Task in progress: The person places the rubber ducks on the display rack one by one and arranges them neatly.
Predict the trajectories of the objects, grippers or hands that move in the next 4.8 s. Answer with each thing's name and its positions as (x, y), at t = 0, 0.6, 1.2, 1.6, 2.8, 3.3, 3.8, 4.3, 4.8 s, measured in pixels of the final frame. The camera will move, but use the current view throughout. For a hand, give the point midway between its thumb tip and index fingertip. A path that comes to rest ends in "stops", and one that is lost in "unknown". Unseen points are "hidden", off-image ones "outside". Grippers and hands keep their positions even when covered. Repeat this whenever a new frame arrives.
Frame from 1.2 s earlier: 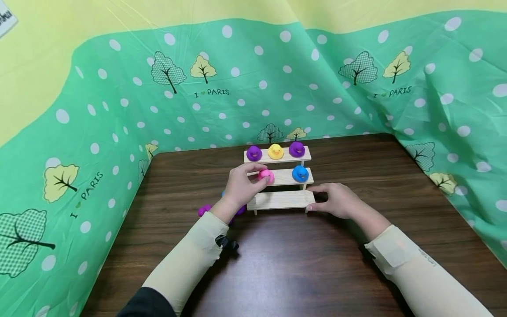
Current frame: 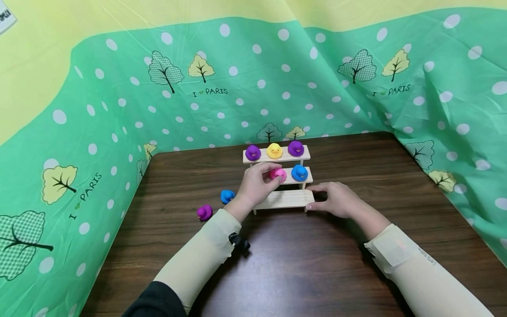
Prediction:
magenta rubber duck: (204, 212) (204, 212) (204, 212) (204, 212) (203, 212) (204, 212) (204, 211) (203, 201) (218, 184)
left hand: (289, 173) (289, 173) (261, 176) (232, 182) (208, 212) (208, 214) (208, 213) (208, 202) (222, 185)

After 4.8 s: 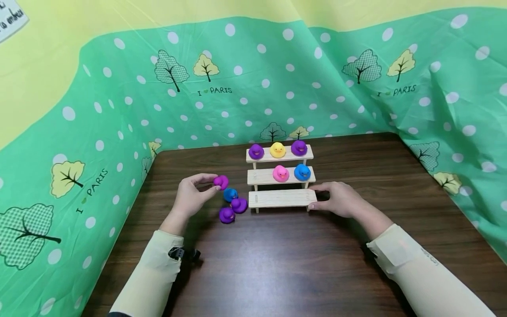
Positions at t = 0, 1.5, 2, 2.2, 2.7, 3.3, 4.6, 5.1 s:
magenta rubber duck: (221, 182) (257, 174) stops
left hand: (225, 183) (265, 174) (265, 174) (265, 174) (264, 174) (248, 183) (241, 192) (239, 187)

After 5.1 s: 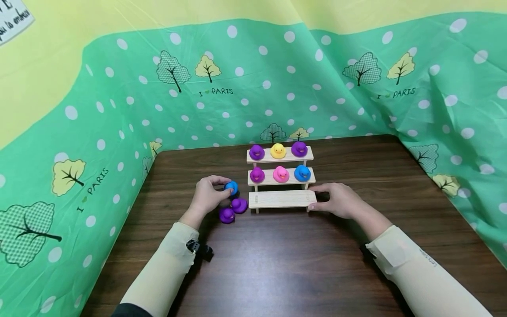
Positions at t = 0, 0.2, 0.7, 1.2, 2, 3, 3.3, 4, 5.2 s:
blue rubber duck: (231, 188) (236, 186) (240, 185) (251, 193) (282, 197) (304, 198) stops
left hand: (239, 187) (244, 185) (250, 184) (262, 192) (292, 195) (318, 194) (318, 195) (300, 196) (247, 200)

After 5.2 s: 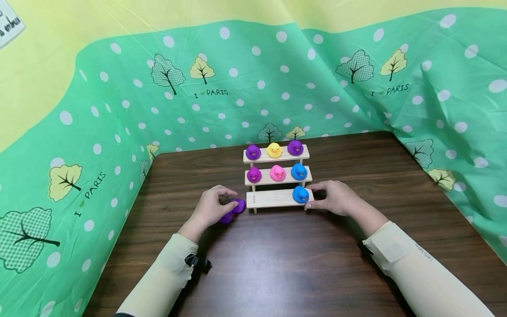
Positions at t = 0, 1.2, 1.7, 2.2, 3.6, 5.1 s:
purple rubber duck: (238, 206) (237, 202) (236, 202) (239, 195) (276, 196) (280, 197)
left hand: (244, 200) (244, 203) (243, 201) (247, 194) (285, 196) (290, 196)

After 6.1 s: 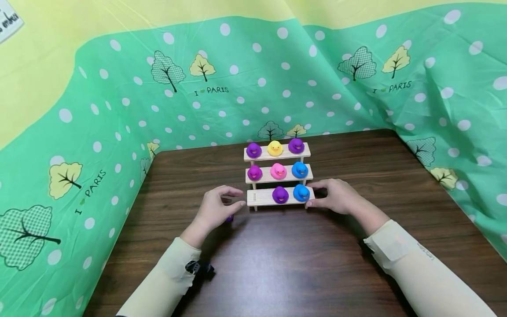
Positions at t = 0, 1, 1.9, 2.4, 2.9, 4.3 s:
purple rubber duck: (229, 218) (224, 213) (226, 209) (232, 201) (244, 198) (259, 197)
left hand: (251, 199) (235, 214) (235, 208) (240, 202) (251, 198) (267, 198)

